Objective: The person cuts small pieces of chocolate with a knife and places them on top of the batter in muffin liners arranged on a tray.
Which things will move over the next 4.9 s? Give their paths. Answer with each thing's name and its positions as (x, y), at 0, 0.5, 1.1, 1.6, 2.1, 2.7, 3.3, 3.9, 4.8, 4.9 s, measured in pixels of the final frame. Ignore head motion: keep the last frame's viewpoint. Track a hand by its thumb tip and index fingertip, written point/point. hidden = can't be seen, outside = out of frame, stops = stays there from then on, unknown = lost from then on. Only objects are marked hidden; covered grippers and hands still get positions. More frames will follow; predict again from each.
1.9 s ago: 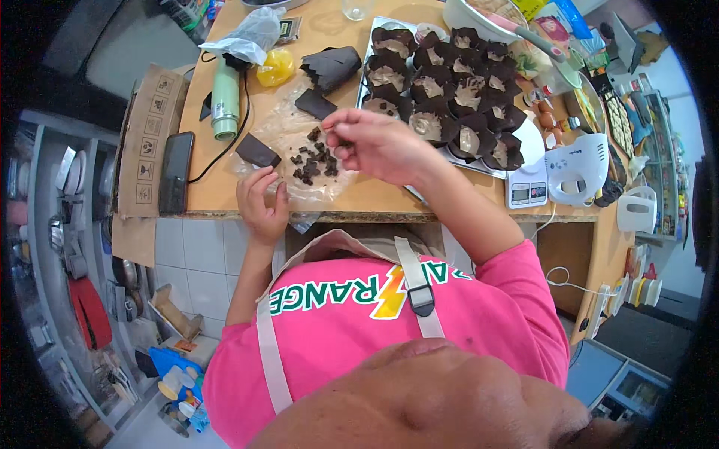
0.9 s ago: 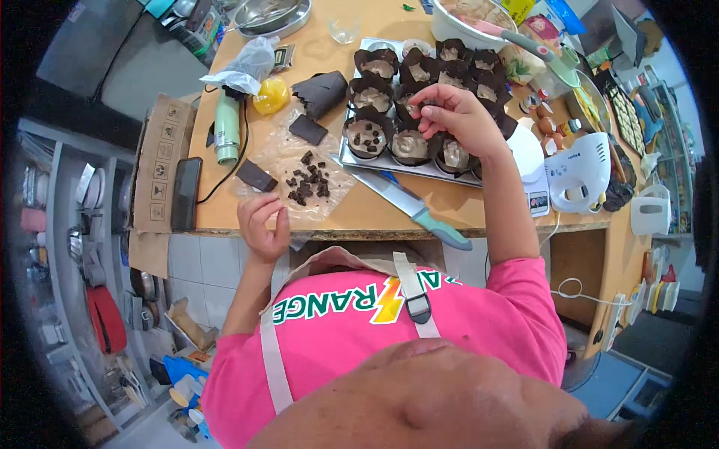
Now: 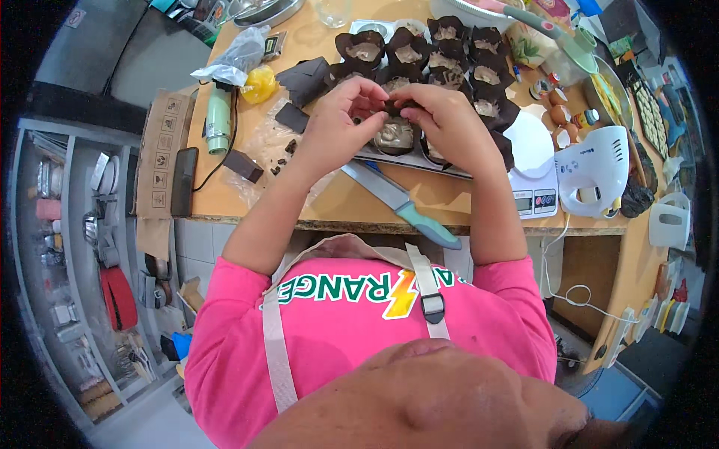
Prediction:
small dark chocolate pieces: (394, 108) (395, 112) (401, 107) (402, 111) (397, 117) (395, 118) (389, 130) stops
left hand: (383, 112)/(383, 93) (378, 120)/(381, 106) (386, 112)/(380, 88) (382, 110)/(376, 84) (382, 123)/(388, 112) (379, 119)/(383, 103) (377, 120)/(378, 103) (368, 125)/(374, 111) (289, 183)/(283, 161) (287, 184)/(281, 160)
right hand: (405, 110)/(396, 92) (405, 117)/(395, 99) (406, 116)/(396, 95) (409, 116)/(395, 97) (408, 115)/(406, 106) (402, 114)/(393, 104) (401, 125)/(392, 111) (409, 109)/(404, 99) (312, 183)/(295, 169) (307, 180)/(294, 167)

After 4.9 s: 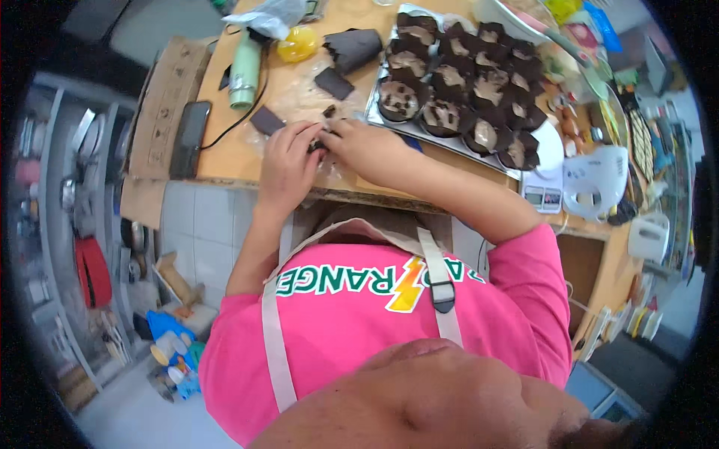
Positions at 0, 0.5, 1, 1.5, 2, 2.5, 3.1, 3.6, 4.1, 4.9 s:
small dark chocolate pieces: hidden hidden (327, 136) (399, 121) (493, 112) (491, 114) (494, 116) (492, 118) (495, 117) (500, 109)
left hand: (318, 150)/(319, 123) (318, 149)/(314, 129) (327, 149)/(319, 124) (377, 103)/(401, 97) (487, 102)/(491, 97) (483, 102)/(487, 87) (488, 108)/(499, 85) (485, 111)/(501, 86) (485, 112)/(501, 90) (503, 109)/(508, 88)
right hand: (341, 148)/(329, 133) (340, 148)/(334, 141) (340, 139)/(331, 130) (403, 128)/(398, 110) (498, 119)/(507, 107) (504, 122)/(503, 110) (511, 125)/(505, 114) (504, 128)/(500, 116) (508, 126)/(505, 115) (504, 117)/(509, 104)

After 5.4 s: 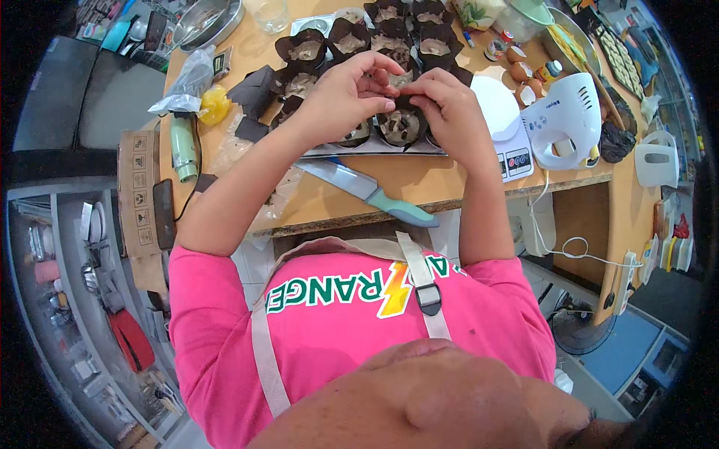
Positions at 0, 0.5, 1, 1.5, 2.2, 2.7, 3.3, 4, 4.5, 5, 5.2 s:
small dark chocolate pieces: (402, 99) (405, 96) (405, 95) (407, 103) (399, 126) stops
left hand: (393, 105)/(401, 71) (400, 99)/(398, 65) (395, 90)/(395, 66) (389, 98)/(397, 94) (392, 108)/(412, 72) (405, 107)/(403, 45) (238, 179)/(224, 171) (235, 208)/(226, 204) (236, 209)/(229, 205) stops
right hand: (415, 97)/(410, 87) (412, 94)/(416, 81) (411, 95)/(412, 83) (416, 95)/(415, 91) (429, 102)/(432, 90) (415, 113)/(414, 88) (466, 126)/(477, 111) (410, 113)/(399, 104) (369, 115)/(352, 106) (366, 111)/(358, 104) (325, 109)/(317, 100)

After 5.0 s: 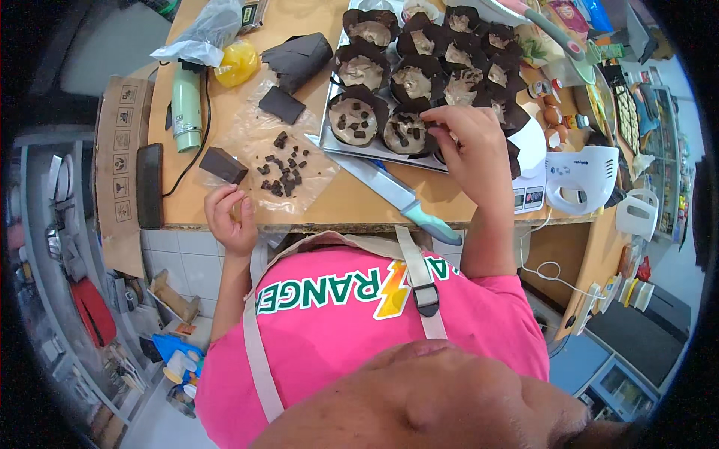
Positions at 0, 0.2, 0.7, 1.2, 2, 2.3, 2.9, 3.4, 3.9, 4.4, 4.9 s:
small dark chocolate pieces: hidden hidden hidden hidden (350, 154) (515, 156) (511, 154) (515, 153) (503, 153) (492, 157) (492, 157)
right hand: (437, 127)/(431, 117) (400, 113)/(396, 101) (381, 98)/(362, 89) (307, 173)/(283, 153) (360, 169)/(357, 151) (518, 159)/(518, 145) (517, 158)/(514, 146) (520, 159)/(518, 146) (507, 163)/(506, 151) (509, 156)/(510, 143) (510, 154)/(512, 146)

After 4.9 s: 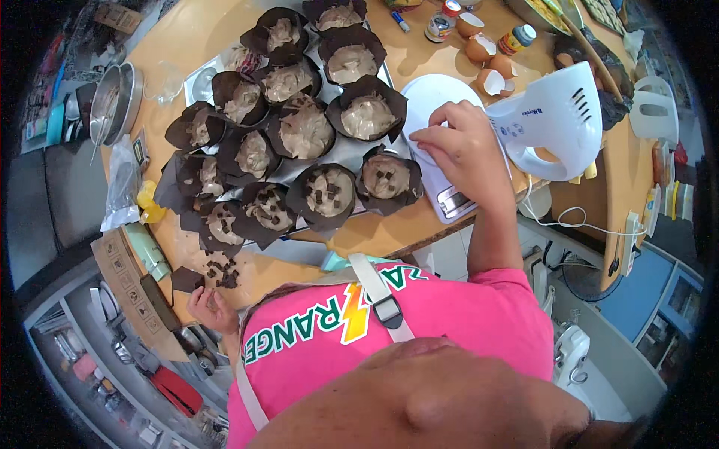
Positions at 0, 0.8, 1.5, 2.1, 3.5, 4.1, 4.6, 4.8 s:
right hand: (427, 144)/(421, 135) (414, 155)/(405, 152) (404, 149)/(393, 142) (427, 163)/(406, 156) (408, 160)/(394, 150) (427, 155)/(409, 147) (245, 279)/(227, 276) (240, 270)/(222, 265)

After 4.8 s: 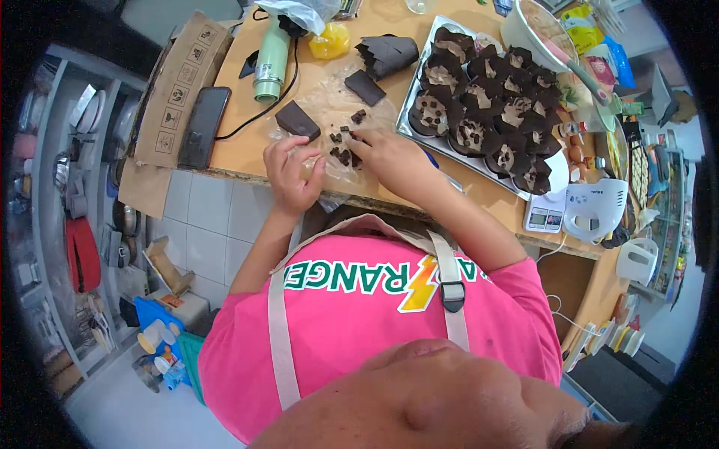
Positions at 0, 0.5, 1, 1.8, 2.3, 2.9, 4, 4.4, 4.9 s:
small dark chocolate chunk: hidden hidden hidden hidden (358, 146) (363, 148) (545, 159) (547, 158) (546, 168)
left hand: (321, 156)/(316, 148) (324, 157)/(317, 149) (322, 157)/(316, 150) (321, 155)/(315, 149) (320, 155)/(314, 149) (317, 161)/(311, 151) (543, 158)/(545, 149) (541, 149)/(543, 143) (537, 139)/(540, 131)
right hand: (368, 157)/(354, 140) (372, 158)/(366, 142) (377, 161)/(375, 151) (372, 164)/(368, 157) (369, 166)/(365, 160) (370, 156)/(364, 141) (546, 169)/(551, 160) (549, 171)/(556, 162) (544, 174)/(551, 164)

